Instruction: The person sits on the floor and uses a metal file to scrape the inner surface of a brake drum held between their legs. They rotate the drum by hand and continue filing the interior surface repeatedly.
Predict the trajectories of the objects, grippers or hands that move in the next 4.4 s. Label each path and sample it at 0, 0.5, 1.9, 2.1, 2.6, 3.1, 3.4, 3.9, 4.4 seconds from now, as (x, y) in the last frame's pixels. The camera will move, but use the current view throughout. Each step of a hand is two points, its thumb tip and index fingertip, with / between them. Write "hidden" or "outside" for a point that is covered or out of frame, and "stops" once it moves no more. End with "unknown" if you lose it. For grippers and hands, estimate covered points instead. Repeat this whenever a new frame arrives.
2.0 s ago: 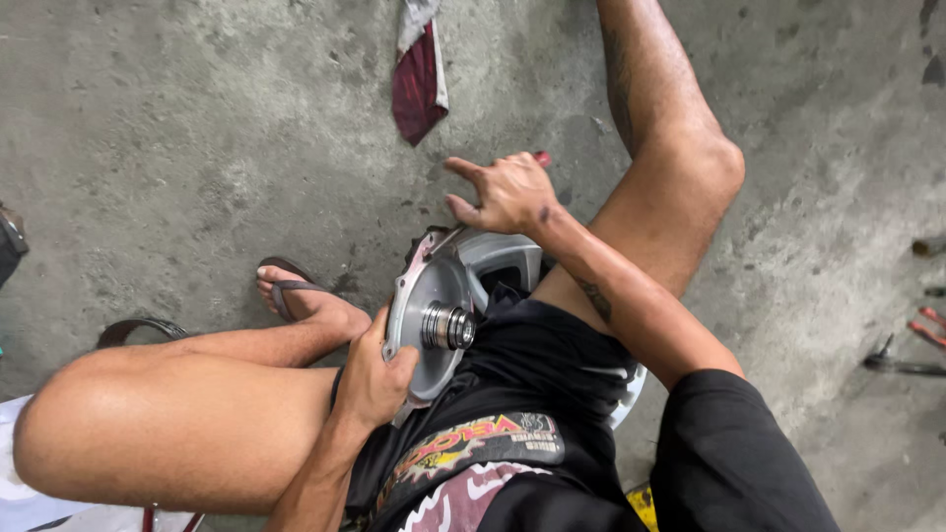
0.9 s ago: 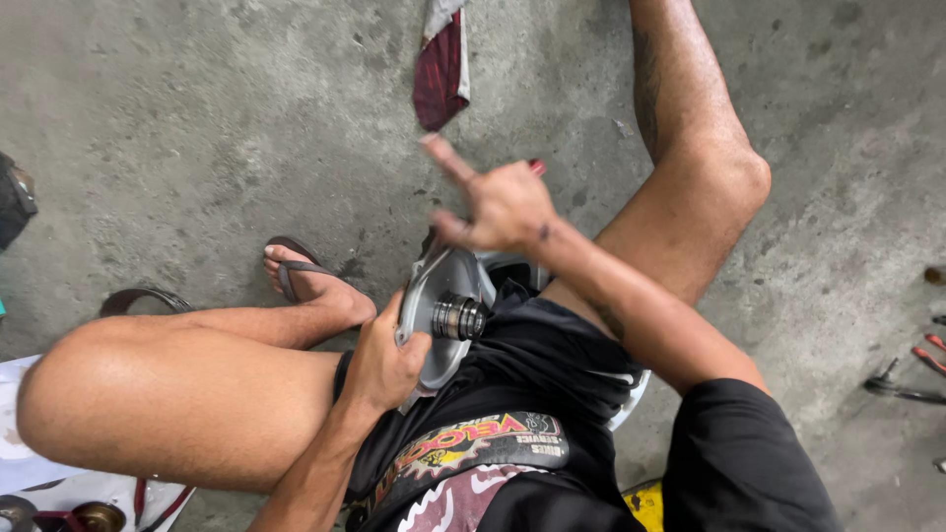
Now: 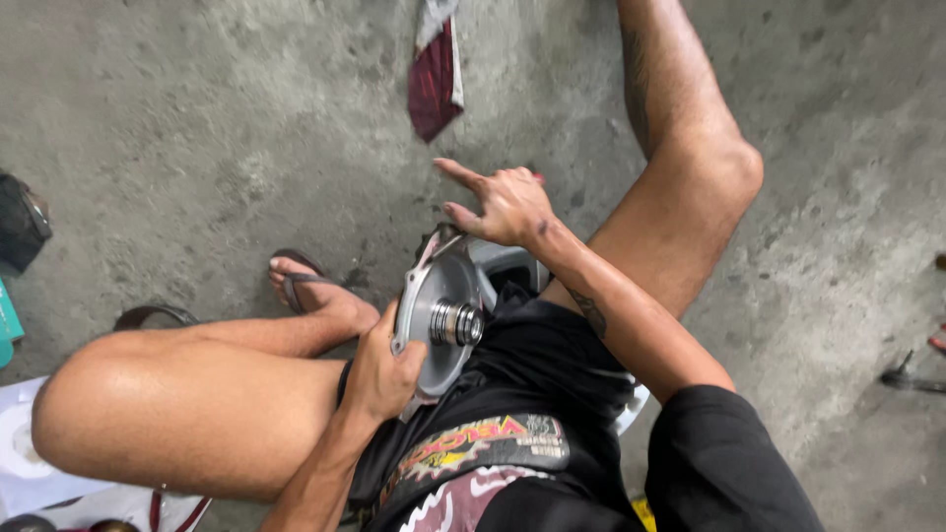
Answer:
metal file with red handle: (467, 225) (443, 260) (436, 253) (458, 227) (451, 226) (438, 243) (448, 238) (450, 234) (441, 236)
right hand: (438, 218)/(430, 155) (439, 235)/(422, 183) (425, 243)/(410, 189) (432, 221)/(431, 165) (432, 215)/(425, 169) (417, 225)/(408, 161) (426, 220)/(419, 162) (432, 220)/(419, 167) (434, 205)/(432, 152)

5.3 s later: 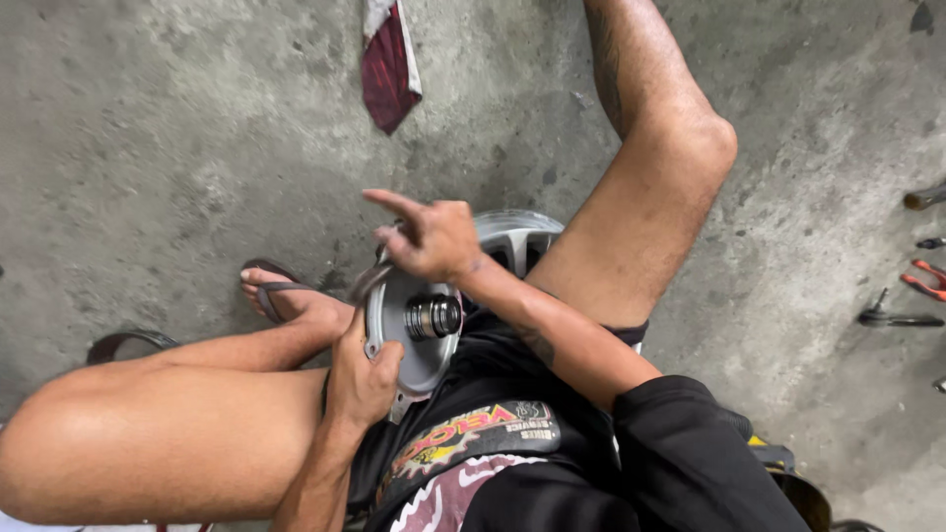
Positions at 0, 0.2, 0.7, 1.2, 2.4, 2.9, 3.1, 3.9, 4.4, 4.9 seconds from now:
metal file with red handle: (396, 257) (445, 232) (413, 242) (405, 256) (412, 240) (441, 227) (436, 229) (411, 241) (446, 236) (403, 241)
right hand: (396, 227)/(387, 184) (408, 195)/(416, 163) (396, 227)/(392, 189) (396, 225)/(386, 185) (403, 208)/(402, 189) (403, 202)/(408, 186) (403, 205)/(403, 186) (406, 210)/(402, 191) (403, 203)/(407, 186) (391, 253)/(376, 203)

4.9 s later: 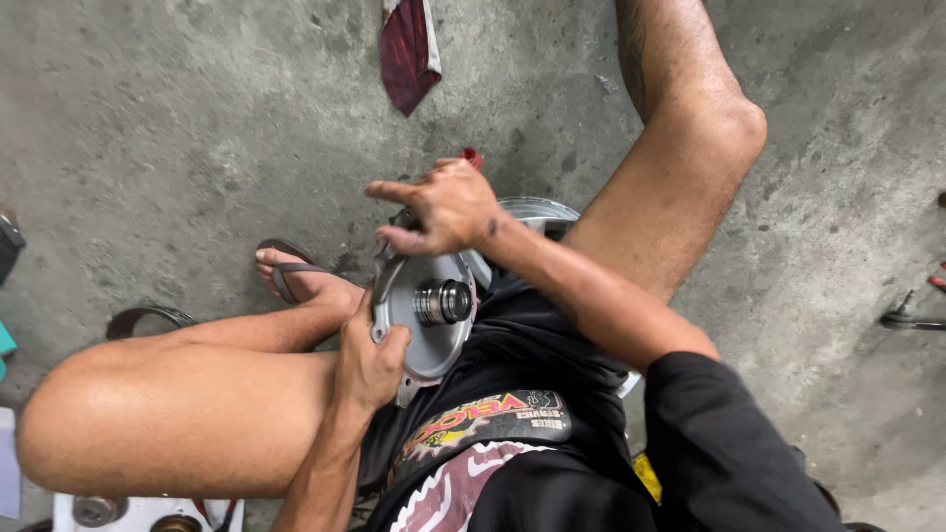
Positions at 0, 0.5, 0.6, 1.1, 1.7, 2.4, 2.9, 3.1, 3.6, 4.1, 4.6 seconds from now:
round silver metal drum with central shaft: (426, 301) (430, 306) (428, 306) (411, 300) (426, 309) (403, 327) (390, 333) (384, 333) (391, 335) (406, 334) (410, 323)
metal file with red handle: (414, 231) (449, 200) (412, 240) (484, 185) (474, 238) (465, 234) (508, 239) (533, 195) (555, 176) (443, 231) (394, 272)
left hand: (399, 329)/(403, 291) (401, 331)/(408, 287) (403, 332)/(407, 288) (390, 339)/(389, 294) (399, 338)/(379, 287) (383, 320)/(351, 274) (370, 332)/(360, 298) (360, 328)/(353, 297) (366, 328)/(355, 300) (373, 357)/(353, 297) (384, 343)/(362, 294)
right hand: (401, 242)/(387, 191) (410, 191)/(407, 147) (395, 228)/(373, 177) (443, 171)/(457, 154) (437, 217)/(448, 228) (478, 226)/(464, 200) (508, 257)/(511, 201) (539, 222)/(566, 204) (556, 149)/(567, 162) (438, 211)/(446, 218) (423, 230)/(433, 231)

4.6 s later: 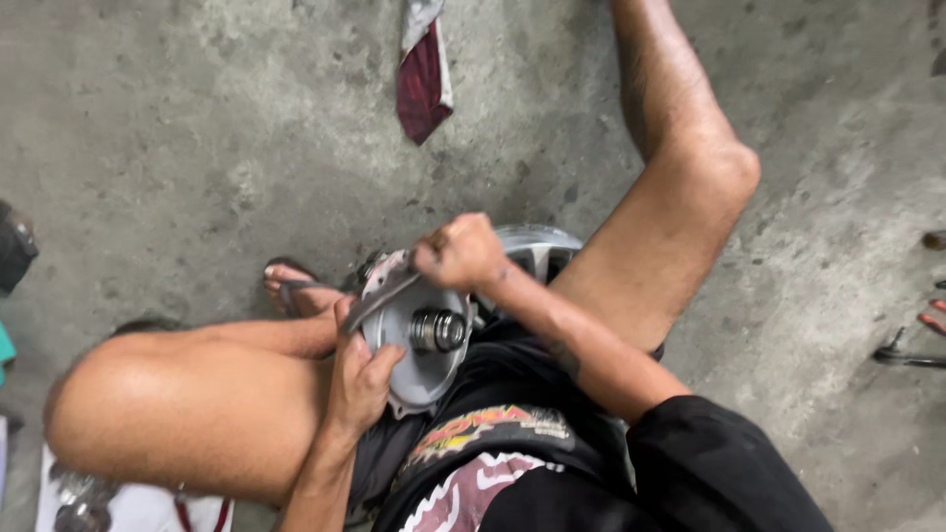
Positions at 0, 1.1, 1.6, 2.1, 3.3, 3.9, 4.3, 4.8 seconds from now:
metal file with red handle: (405, 279) (449, 255) (414, 259) (409, 281) (438, 260) (450, 249) (422, 274) (415, 274)
left hand: (397, 346)/(376, 299) (394, 322)/(375, 290) (388, 333)/(374, 298) (401, 338)/(384, 297) (408, 336)/(384, 297) (407, 337)/(386, 302) (413, 336)/(399, 295) (411, 333)/(390, 300)
right hand: (435, 240)/(443, 241) (434, 219)/(449, 228) (441, 234)/(450, 239) (428, 241)/(438, 243) (430, 226)/(437, 228) (437, 224)/(447, 226) (435, 233)/(437, 234) (434, 236)/(440, 241)

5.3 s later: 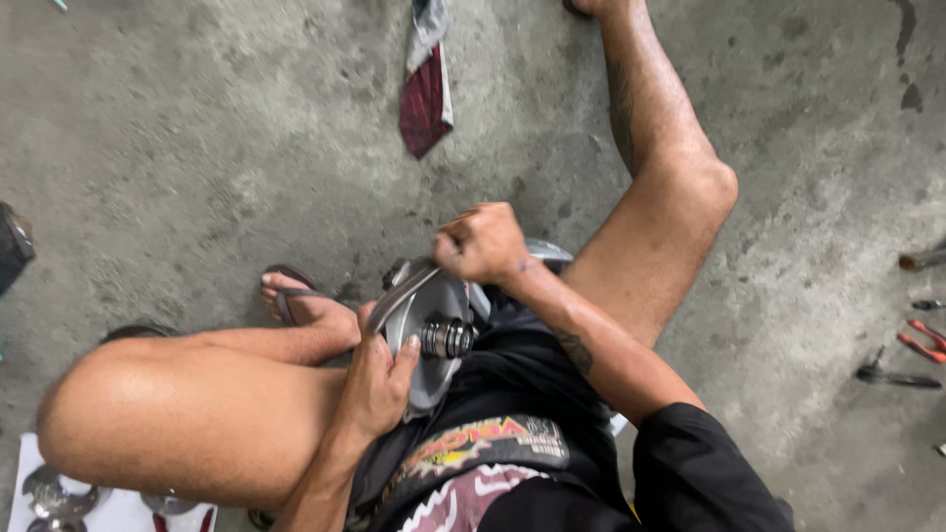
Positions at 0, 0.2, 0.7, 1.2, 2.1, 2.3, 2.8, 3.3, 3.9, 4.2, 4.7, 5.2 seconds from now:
metal file with red handle: (423, 276) (451, 250) (413, 289) (438, 267) (429, 277) (447, 249) (405, 277) (462, 240) (464, 241) (441, 249) (397, 297) (449, 241)
left hand: (412, 337)/(397, 300) (409, 337)/(387, 301) (409, 339)/(393, 306) (409, 338)/(389, 298) (411, 337)/(387, 295) (406, 336)/(384, 301) (414, 330)/(396, 296) (410, 330)/(387, 297) (405, 335)/(378, 296) (404, 334)/(382, 300) stops
right hand: (448, 235)/(449, 234) (447, 230)/(450, 230) (449, 235)/(457, 242) (446, 237)/(456, 245) (448, 236)/(452, 240) (444, 236)/(450, 245) (439, 234)/(444, 236) (457, 221)/(465, 232) (448, 220)/(459, 227) (443, 234)/(450, 241) (428, 244)/(430, 243) (443, 222)/(451, 228)

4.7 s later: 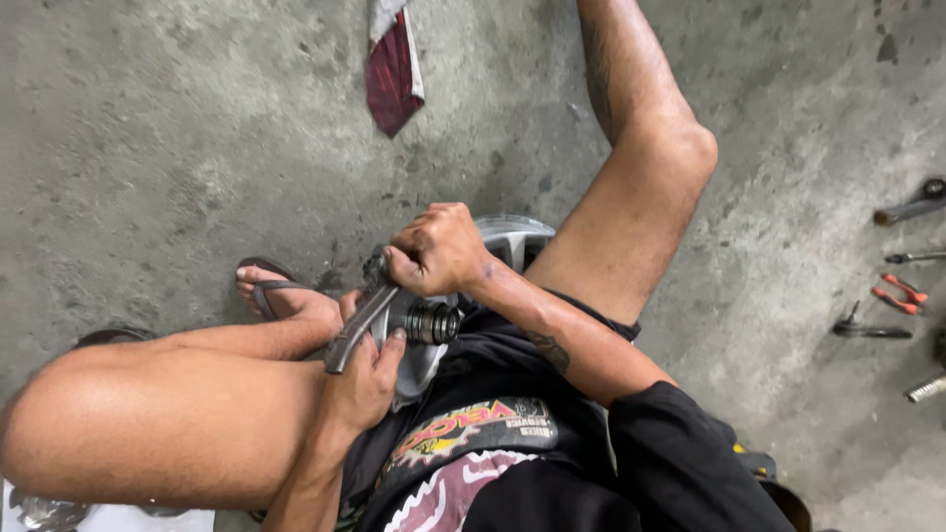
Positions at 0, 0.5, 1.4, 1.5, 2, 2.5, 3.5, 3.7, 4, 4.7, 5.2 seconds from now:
round silver metal drum with central shaft: (414, 322) (411, 328) (410, 325) (413, 332) (407, 329) (412, 328) (426, 329) (430, 324) (429, 324) (414, 292) (417, 299)
metal file with red handle: (378, 300) (429, 238) (421, 254) (435, 247) (409, 264) (417, 260) (458, 180) (466, 184) (472, 176) (477, 179) (445, 260)
left hand: (396, 336)/(372, 298) (392, 335)/(368, 303) (397, 333)/(365, 296) (401, 333)/(369, 292) (399, 344)/(365, 295) (398, 339)/(367, 295) (401, 288)/(387, 267) (424, 302)/(419, 282) (411, 324)/(416, 284) (397, 326)/(378, 268) (408, 327)/(385, 271)
right hand: (407, 244)/(409, 243) (421, 220)/(430, 225) (429, 222)/(437, 225) (432, 211)/(444, 217) (422, 214)/(431, 219) (413, 220)/(424, 223) (467, 183)/(467, 204) (471, 196)/(470, 206) (497, 188)/(488, 197) (491, 178)/(489, 197) (444, 257)/(479, 228)

